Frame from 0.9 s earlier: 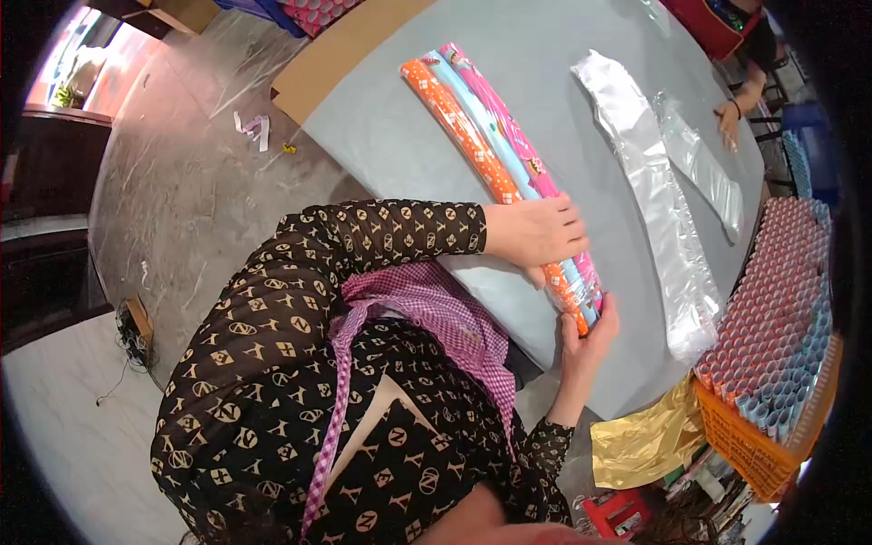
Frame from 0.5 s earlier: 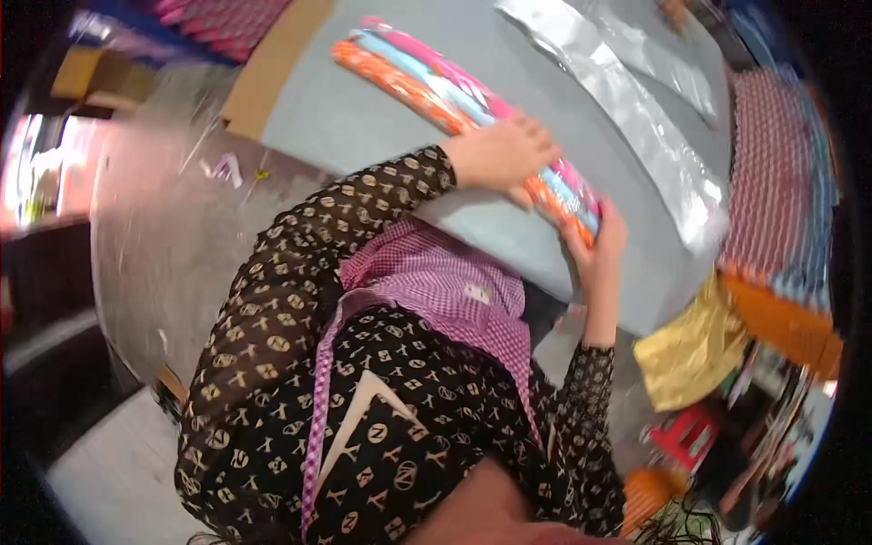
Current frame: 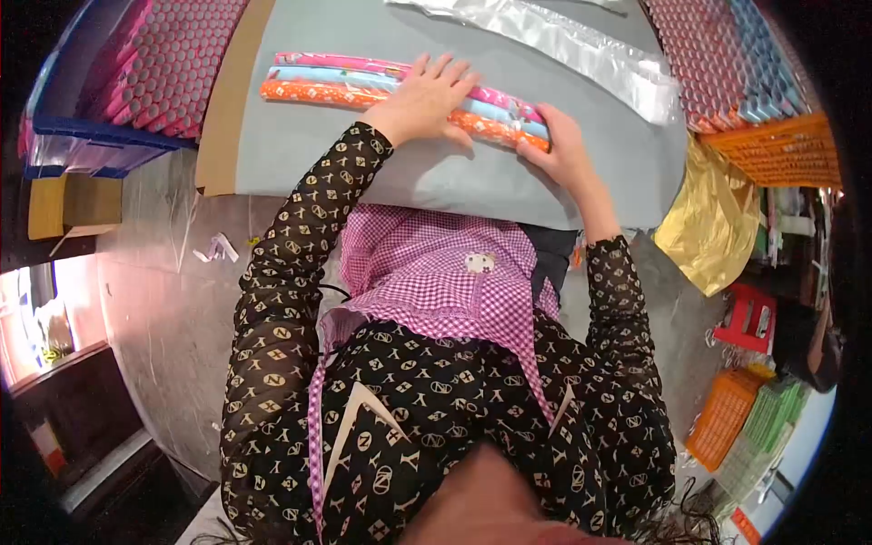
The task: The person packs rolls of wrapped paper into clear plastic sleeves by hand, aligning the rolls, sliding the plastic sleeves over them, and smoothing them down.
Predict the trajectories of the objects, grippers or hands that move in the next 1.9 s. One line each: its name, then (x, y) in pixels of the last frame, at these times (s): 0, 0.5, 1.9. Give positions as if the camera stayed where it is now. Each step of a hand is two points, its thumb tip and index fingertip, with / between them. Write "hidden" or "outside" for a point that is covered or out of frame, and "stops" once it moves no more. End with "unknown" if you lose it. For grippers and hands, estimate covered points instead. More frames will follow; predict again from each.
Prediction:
sleeved bundle of orange, blue and pink paper rolls: (406, 93) (385, 91) (361, 86)
right hand: (519, 146)/(534, 104) (491, 131)/(503, 89) (486, 90)/(480, 79)

